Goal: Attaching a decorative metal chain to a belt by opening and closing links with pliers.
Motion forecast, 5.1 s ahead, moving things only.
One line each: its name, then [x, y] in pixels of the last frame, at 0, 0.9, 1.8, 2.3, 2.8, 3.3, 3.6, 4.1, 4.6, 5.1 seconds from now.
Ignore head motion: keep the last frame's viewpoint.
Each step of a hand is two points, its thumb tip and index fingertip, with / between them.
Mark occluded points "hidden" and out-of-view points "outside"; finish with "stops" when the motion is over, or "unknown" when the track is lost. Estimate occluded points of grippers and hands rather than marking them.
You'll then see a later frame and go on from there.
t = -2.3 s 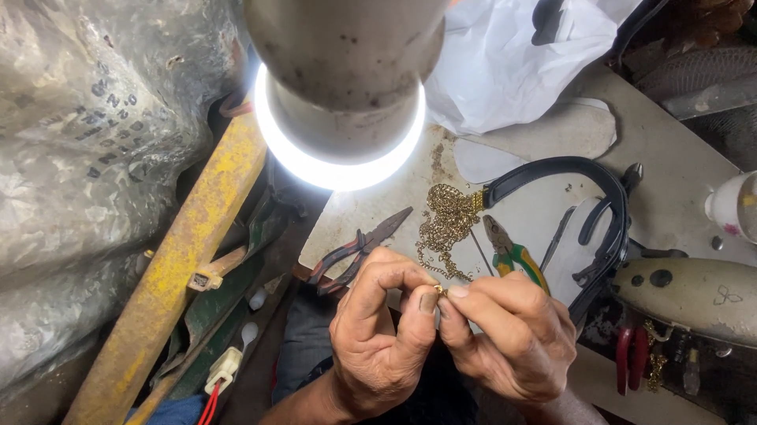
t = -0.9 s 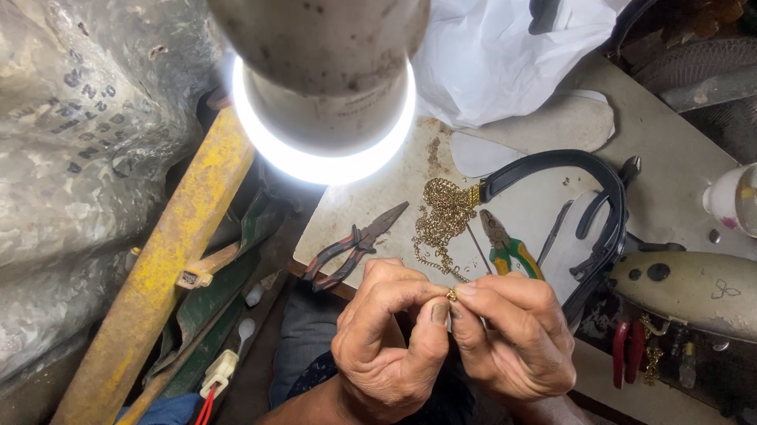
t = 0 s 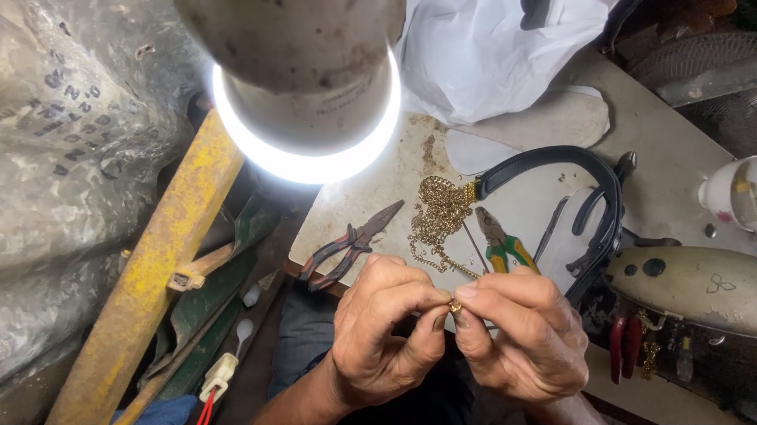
left hand: [439, 311]/[440, 296] [438, 309]/[440, 296] [423, 289]/[430, 285] [430, 294]/[438, 291] [430, 291]/[435, 293] [427, 290]/[432, 302] [432, 291]/[435, 303] stops
right hand: [460, 312]/[469, 294] [466, 309]/[462, 311] [450, 300]/[452, 281] [453, 300]/[466, 286] [448, 308]/[455, 291] [446, 311]/[442, 287] [451, 302]/[451, 286] [449, 299]/[460, 291] [461, 303]/[454, 285] [456, 303]/[459, 273]

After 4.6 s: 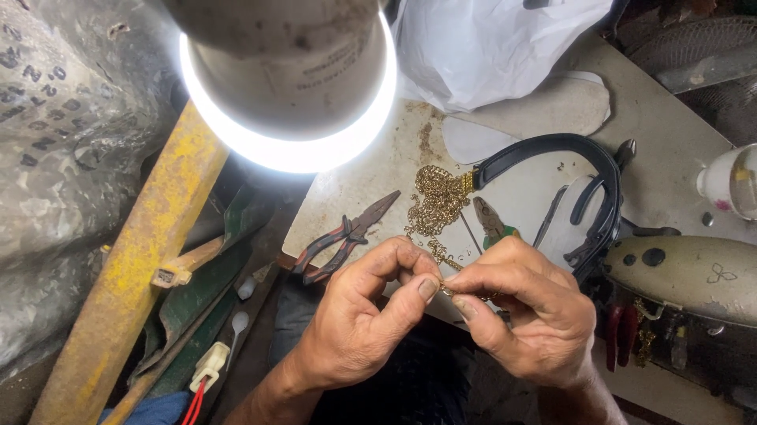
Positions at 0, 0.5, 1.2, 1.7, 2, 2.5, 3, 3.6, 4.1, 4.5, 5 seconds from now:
gold metal chain: [433, 210] [433, 210] [432, 209] [432, 209] [432, 207] [437, 207] [449, 212] [458, 216] [450, 212] stops
red and black needle-nose pliers: [354, 227] [354, 227] [354, 227] [354, 227] [354, 227] [354, 227] [355, 228] [358, 306] [371, 305] [372, 304] [371, 311]
left hand: [430, 281]/[432, 289] [433, 282]/[439, 290] [433, 295]/[431, 298] [438, 301]/[432, 293] [427, 288]/[429, 291] [394, 269]/[396, 257] [365, 251]/[334, 219] [368, 326]/[343, 317] [359, 313]/[339, 334] [359, 307]/[339, 336] [360, 324]/[334, 339]
right hand: [458, 298]/[451, 279] [453, 297]/[457, 266] [459, 305]/[457, 284] [457, 305]/[464, 281] [457, 303]/[458, 282] [470, 287]/[472, 273] [476, 271]/[473, 262] [478, 256]/[476, 244] [462, 271]/[464, 259] [462, 275]/[464, 263] [464, 287]/[462, 267]

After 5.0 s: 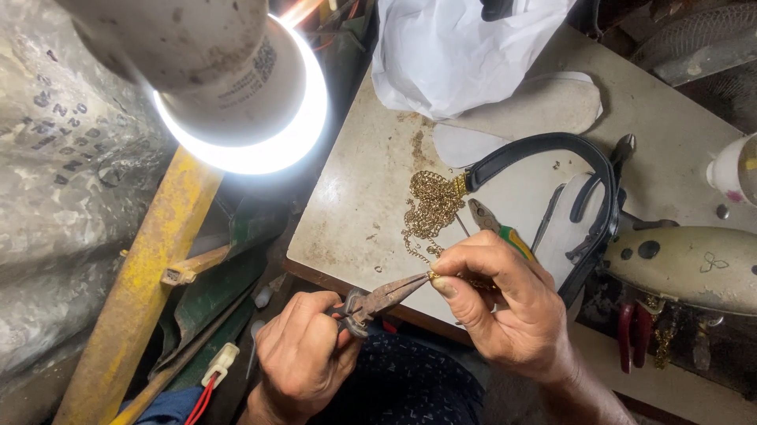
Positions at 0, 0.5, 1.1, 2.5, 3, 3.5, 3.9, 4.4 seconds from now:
red and black needle-nose pliers: [361, 309] [363, 309] [376, 321] [371, 314] [371, 311] [373, 303] [343, 231] [345, 218]
left hand: [349, 321]/[328, 338] [350, 327]/[328, 337] [368, 324]/[362, 341] [363, 323]/[351, 335] [363, 325]/[343, 337] [368, 321]/[344, 329] [353, 249]/[327, 269] [389, 299]/[402, 294]
right hand: [443, 283]/[441, 265] [443, 289]/[431, 267] [443, 291]/[445, 265] [446, 285]/[456, 269] [445, 286]/[453, 268] [453, 277]/[452, 267] [450, 285]/[451, 273] [440, 308]/[437, 291]

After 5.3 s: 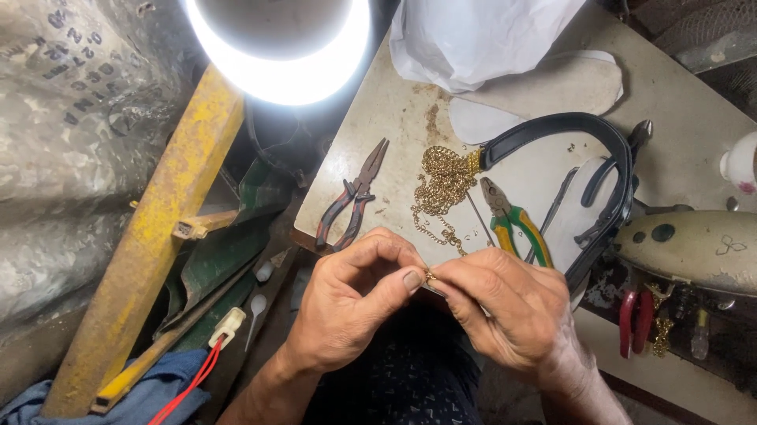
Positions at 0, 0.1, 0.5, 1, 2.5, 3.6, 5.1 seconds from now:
left hand: [416, 274]/[416, 278] [416, 272]/[421, 277] [419, 277]/[427, 274] [422, 281]/[430, 279] [426, 321]/[447, 288] [422, 290]/[432, 292] [414, 306]/[414, 288]
right hand: [433, 283]/[438, 270] [434, 285]/[438, 271] [440, 284]/[450, 272] [441, 290]/[449, 280] [458, 301]/[460, 295] [445, 297]/[453, 284] [438, 312]/[444, 294]

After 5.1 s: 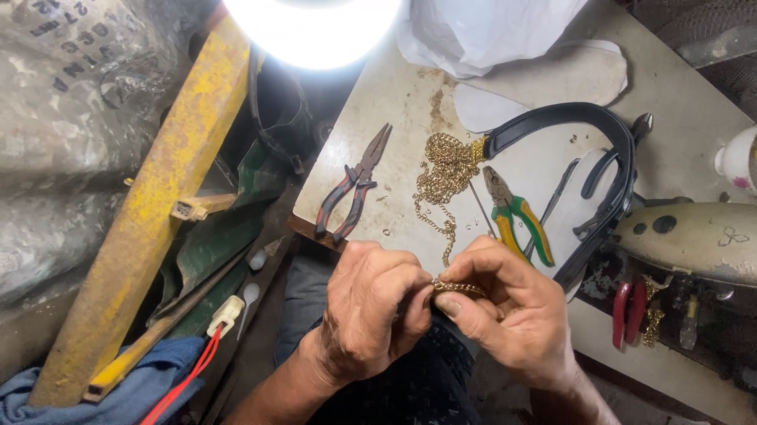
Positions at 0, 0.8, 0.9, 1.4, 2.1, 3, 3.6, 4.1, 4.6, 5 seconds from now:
left hand: [424, 294]/[423, 276] [430, 305]/[425, 282] [431, 301]/[426, 283] [437, 314]/[430, 298] [434, 317]/[428, 302] [428, 294]/[430, 296] [426, 288]/[428, 294] [426, 295]/[425, 302] [431, 299]/[429, 297] [418, 324]/[445, 295]
right hand: [444, 301]/[450, 283] [446, 291]/[454, 280] [449, 292]/[455, 279] [452, 301]/[454, 292] [454, 306]/[456, 302] [450, 299]/[449, 299] [443, 298]/[446, 294] [439, 303]/[445, 295] [449, 299]/[450, 290] [455, 310]/[450, 305]

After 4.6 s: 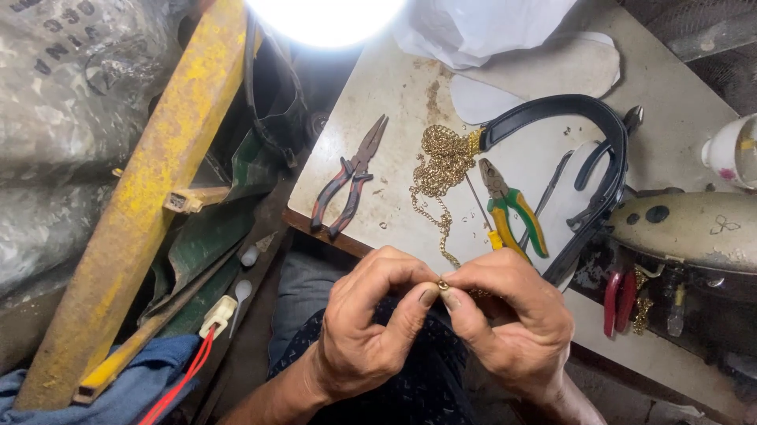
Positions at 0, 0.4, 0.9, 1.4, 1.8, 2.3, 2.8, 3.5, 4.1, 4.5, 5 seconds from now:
left hand: [431, 289]/[429, 288] [419, 314]/[446, 285] [422, 286]/[425, 275] [418, 282]/[424, 282] [417, 288]/[424, 290] [427, 298]/[433, 299] [425, 302]/[432, 300] [427, 306]/[425, 303] [436, 309]/[441, 293] [432, 304]/[430, 287] [437, 298]/[441, 286]
right hand: [448, 290]/[449, 280] [454, 300]/[449, 295] [440, 292]/[442, 287] [438, 294]/[448, 282] [443, 299]/[445, 283] [449, 305]/[450, 292] [447, 309]/[449, 295] [448, 309]/[446, 290] [457, 300]/[459, 285] [451, 302]/[450, 286] [457, 299]/[456, 288]

